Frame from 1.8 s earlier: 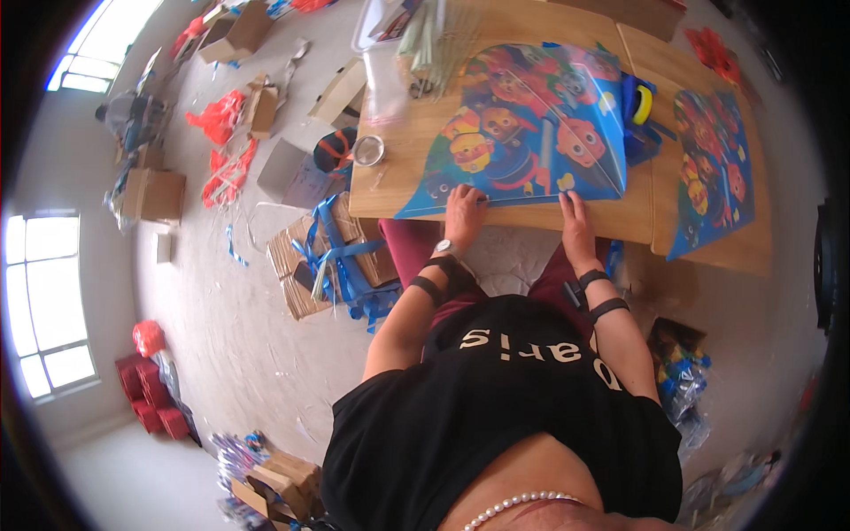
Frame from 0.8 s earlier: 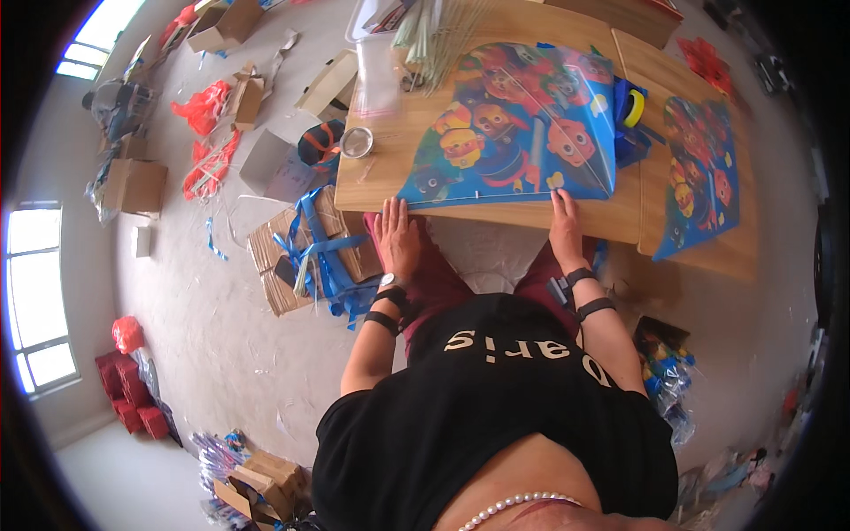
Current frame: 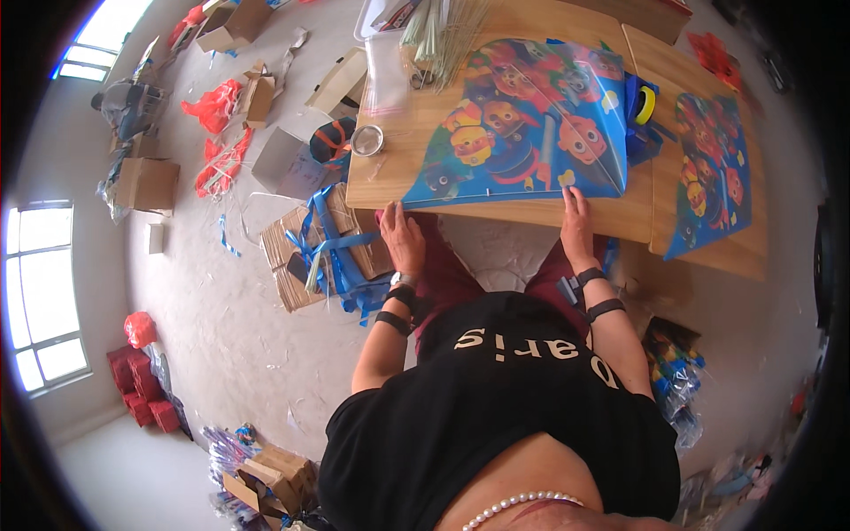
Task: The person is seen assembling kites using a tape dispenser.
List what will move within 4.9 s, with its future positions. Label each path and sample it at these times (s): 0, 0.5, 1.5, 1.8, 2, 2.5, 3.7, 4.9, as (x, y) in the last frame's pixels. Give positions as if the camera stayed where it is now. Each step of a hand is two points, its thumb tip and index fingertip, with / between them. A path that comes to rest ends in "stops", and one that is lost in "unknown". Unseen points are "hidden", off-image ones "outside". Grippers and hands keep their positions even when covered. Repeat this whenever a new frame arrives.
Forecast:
left hand: (411, 221)/(400, 202) (409, 220)/(399, 202) (551, 173)/(556, 162) (613, 143)/(613, 145) (621, 132)/(624, 141) (618, 134)/(621, 143) (581, 108)/(582, 106) (391, 210)/(390, 210)
right hand: (569, 211)/(566, 188) (568, 210)/(563, 188) (651, 154)/(655, 151) (630, 129)/(629, 135) (630, 133)/(628, 139) (625, 187)/(622, 188) (603, 299)/(603, 298) (573, 192)/(573, 195)

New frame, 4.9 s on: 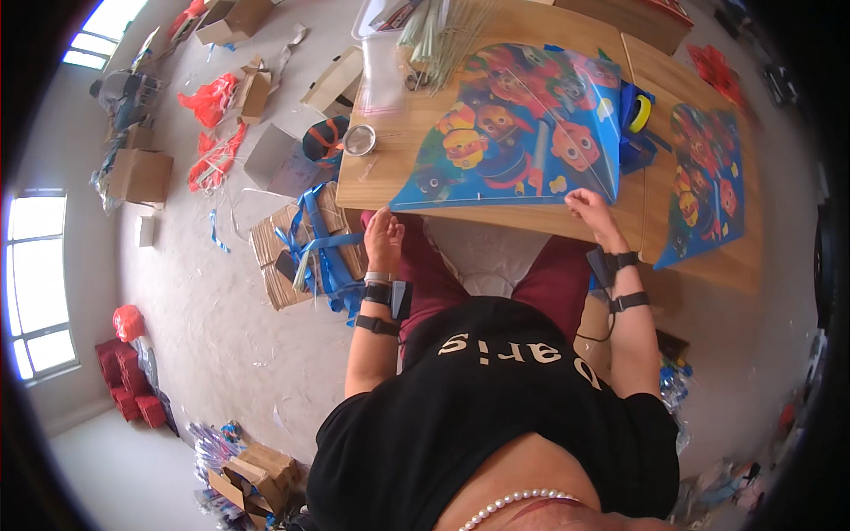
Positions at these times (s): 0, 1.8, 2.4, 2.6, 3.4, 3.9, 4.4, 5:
left hand: (383, 210)/(382, 210) (390, 206)/(376, 210) (392, 205)/(378, 211) (392, 206)/(378, 212) (402, 223)/(402, 198) (396, 229)/(397, 200) (397, 230)/(397, 200) (453, 229)/(464, 202)
right hand: (566, 199)/(566, 202) (559, 194)/(567, 182) (560, 194)/(566, 183) (560, 195)/(567, 184) (560, 194)/(566, 184) (560, 194)/(566, 186) (562, 197)/(574, 190) (506, 217)/(496, 200)

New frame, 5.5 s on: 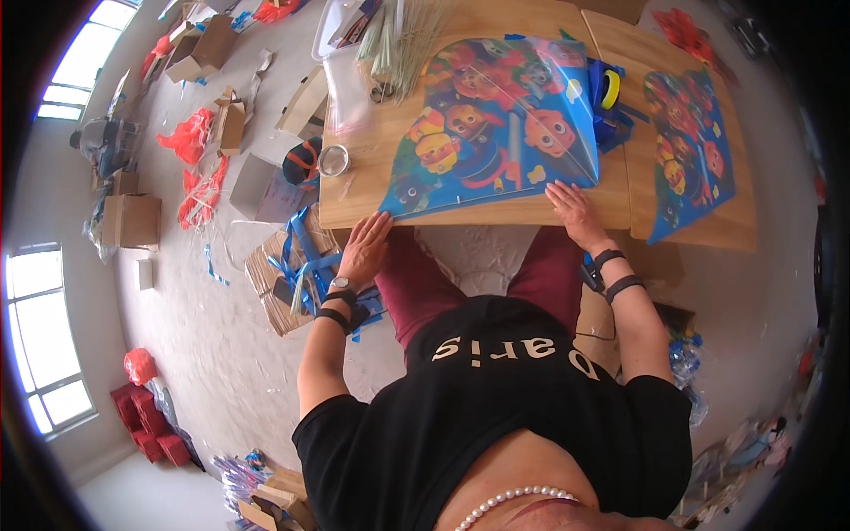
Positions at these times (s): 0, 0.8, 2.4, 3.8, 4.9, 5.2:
left hand: (384, 244)/(391, 220) (388, 240)/(384, 217) (385, 225)/(370, 220) (450, 233)/(453, 210) (459, 235)/(468, 207) (462, 236)/(469, 208)
right hand: (557, 209)/(547, 191) (617, 123)/(619, 122) (617, 117)/(611, 115) (496, 181)/(482, 190) (478, 191)/(467, 201) (474, 192)/(471, 194)

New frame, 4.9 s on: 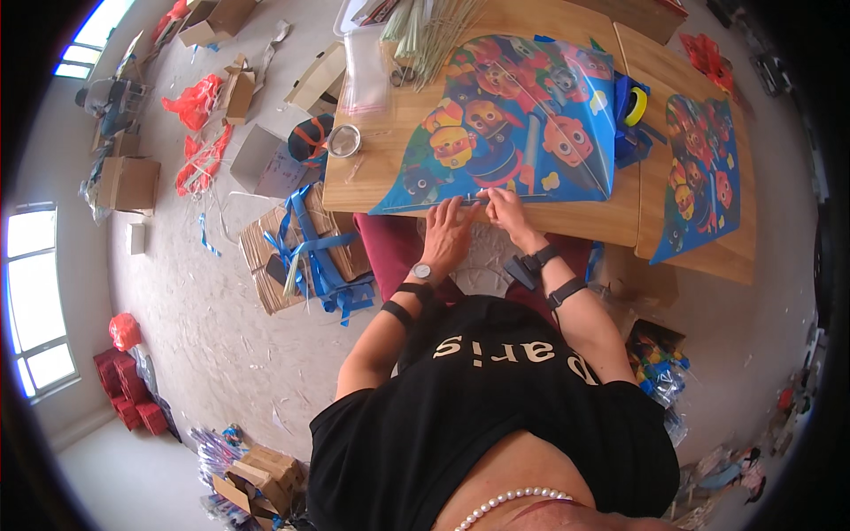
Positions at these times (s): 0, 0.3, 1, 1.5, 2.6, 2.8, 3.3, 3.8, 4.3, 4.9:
blue cartoon-print kite sheet: (514, 127) (515, 127) (522, 126) (521, 129) (541, 128) (507, 128) (515, 127) stops
left hand: (465, 231)/(479, 204) (468, 233)/(480, 205) (471, 229)/(483, 203) (465, 233)/(479, 205) (456, 234)/(472, 206) (457, 235)/(473, 207) (443, 234)/(447, 207) (444, 233)/(448, 208) (447, 234)/(460, 207) (447, 235)/(460, 206)
right hand: (491, 189)/(478, 198) (487, 190)/(483, 190) (495, 174)/(504, 173) (637, 135)/(638, 138) (614, 164)/(612, 167) (585, 156)/(583, 157) (476, 191)/(466, 199) (473, 191)/(465, 199) (470, 192)/(469, 191) (460, 185)/(473, 181)

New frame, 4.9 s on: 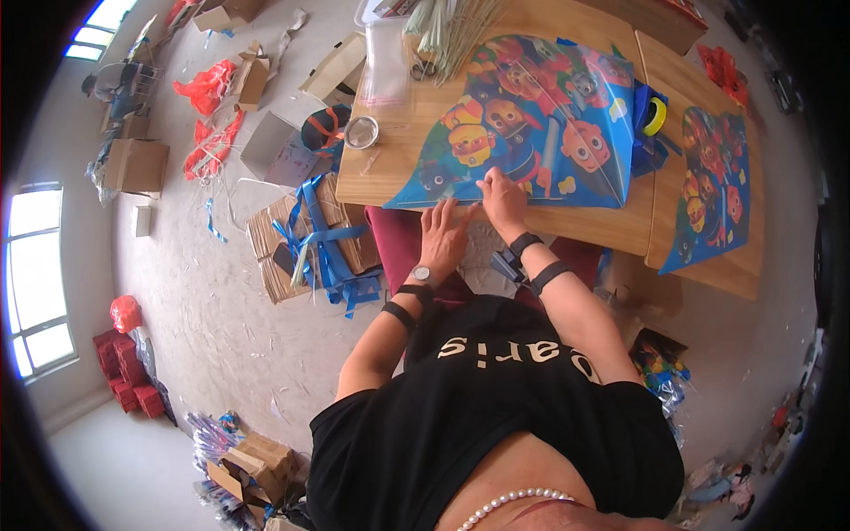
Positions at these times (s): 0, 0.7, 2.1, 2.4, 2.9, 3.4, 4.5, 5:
blue cartoon-print kite sheet: (533, 127) (532, 128) (527, 135) (527, 136) (526, 136) (530, 140) (520, 177) (579, 184)
left hand: (460, 233)/(475, 205) (388, 203)/(376, 197) (398, 207)/(395, 216) (392, 208)/(394, 217) (381, 209)/(394, 220) (426, 210)/(434, 219) (388, 234)/(391, 231) (404, 211)/(407, 207)
right hand: (476, 184)/(489, 180) (513, 214)/(517, 198) (507, 226)/(507, 208) (508, 227)/(507, 208) (507, 226)/(506, 208) (506, 227)/(506, 209) (610, 134)/(606, 128) (706, 151)/(701, 146)

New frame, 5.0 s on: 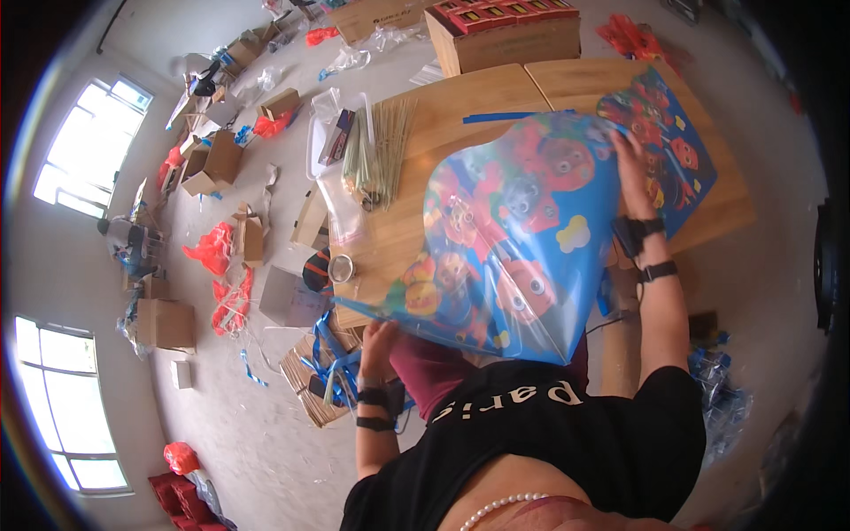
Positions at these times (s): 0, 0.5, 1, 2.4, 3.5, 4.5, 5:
blue cartoon-print kite sheet: (515, 239) (472, 219) (487, 237) (481, 212) (477, 209) (466, 211) (463, 213)
left hand: (392, 320)/(393, 315) (357, 193)/(349, 200) (387, 148)/(378, 154) (410, 189)/(409, 185) (393, 193)/(391, 195) (405, 258)/(390, 246) (390, 281)/(378, 270)
right hand: (612, 134)/(610, 133) (608, 225)/(619, 217) (603, 228)/(603, 230) (571, 241)/(572, 249) (570, 240)/(574, 252) (572, 244)/(565, 249) (566, 252)/(559, 259)

